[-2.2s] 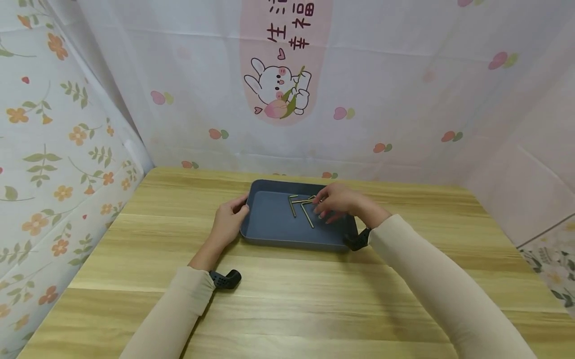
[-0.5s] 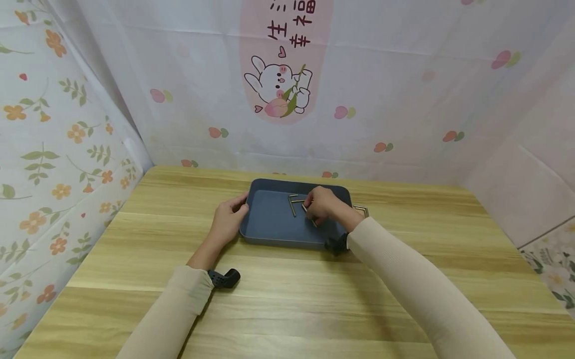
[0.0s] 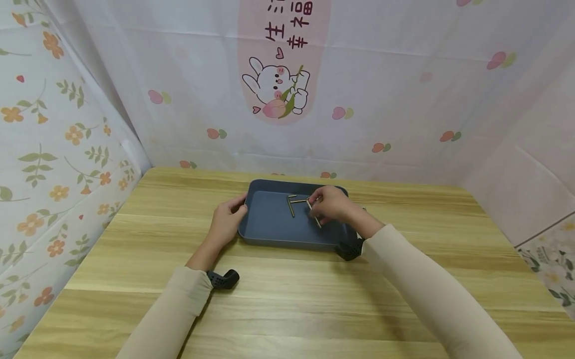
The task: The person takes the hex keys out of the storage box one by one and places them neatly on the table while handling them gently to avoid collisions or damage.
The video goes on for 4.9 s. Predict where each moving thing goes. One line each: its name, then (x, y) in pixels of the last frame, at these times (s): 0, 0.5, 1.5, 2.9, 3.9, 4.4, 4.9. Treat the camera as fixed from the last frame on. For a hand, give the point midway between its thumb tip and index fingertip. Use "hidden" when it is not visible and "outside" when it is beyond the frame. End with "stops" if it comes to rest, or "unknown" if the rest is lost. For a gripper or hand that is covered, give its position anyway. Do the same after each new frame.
brass hex key: (314, 213) (324, 204) (352, 202) (374, 210) (371, 214) stops
right hand: (312, 209) (323, 196) (352, 193) (376, 201) (375, 207) stops

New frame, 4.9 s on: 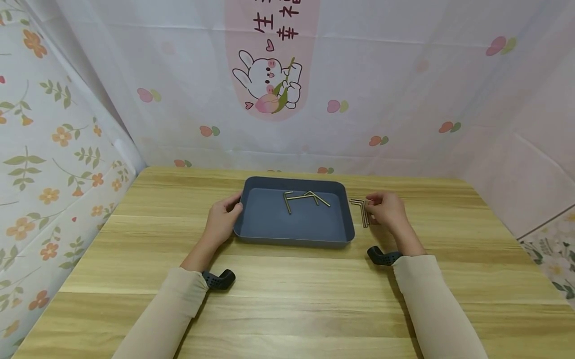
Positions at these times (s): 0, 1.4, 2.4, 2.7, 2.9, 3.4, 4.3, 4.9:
right hand: (369, 204) (356, 189) (325, 189) (322, 189) (320, 192) (319, 196) stops

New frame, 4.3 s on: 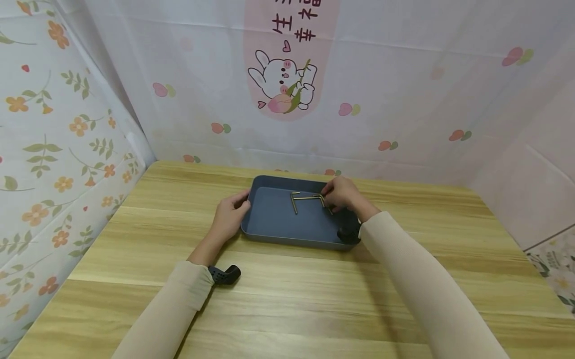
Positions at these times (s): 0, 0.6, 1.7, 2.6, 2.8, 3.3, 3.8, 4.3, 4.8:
brass hex key: (324, 202) (327, 202) (350, 199) (366, 201) (370, 202) (376, 204) (376, 207) stops
right hand: (326, 199) (327, 199) (351, 196) (367, 197) (371, 198) (377, 199) (377, 202) stops

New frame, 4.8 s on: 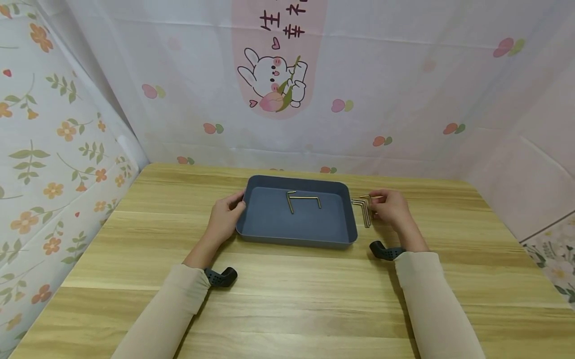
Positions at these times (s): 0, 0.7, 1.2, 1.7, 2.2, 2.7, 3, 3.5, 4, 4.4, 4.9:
right hand: (373, 201) (371, 201) (372, 202) (372, 201) (371, 199) (364, 192) (356, 191) (336, 193) (319, 196) (321, 200) (321, 201)

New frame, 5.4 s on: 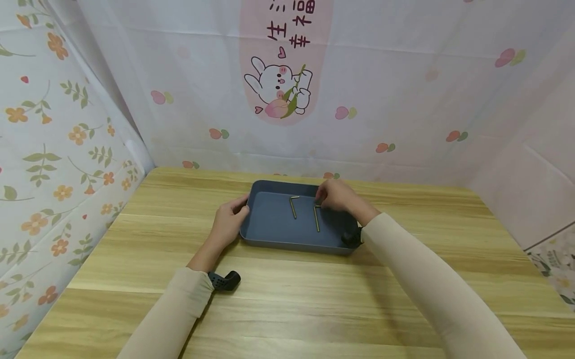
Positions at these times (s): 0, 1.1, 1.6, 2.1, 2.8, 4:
brass hex key: (316, 215) (322, 213) (323, 214) (321, 214) (317, 211) (341, 195)
right hand: (323, 203) (320, 207) (322, 211) (321, 211) (319, 212) (340, 191)

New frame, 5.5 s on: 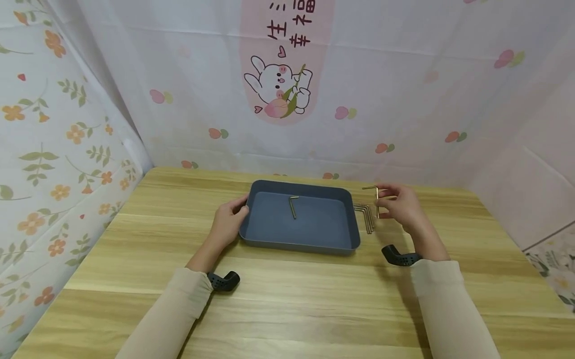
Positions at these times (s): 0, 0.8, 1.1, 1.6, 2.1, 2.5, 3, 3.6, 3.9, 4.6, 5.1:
brass hex key: (376, 198) (380, 207) (378, 209) (375, 212) (373, 214) (373, 214) (373, 214) stops
right hand: (378, 193) (381, 203) (379, 204) (378, 206) (375, 209) (375, 209) (375, 209) (375, 209) (375, 207) (361, 193) (344, 187)

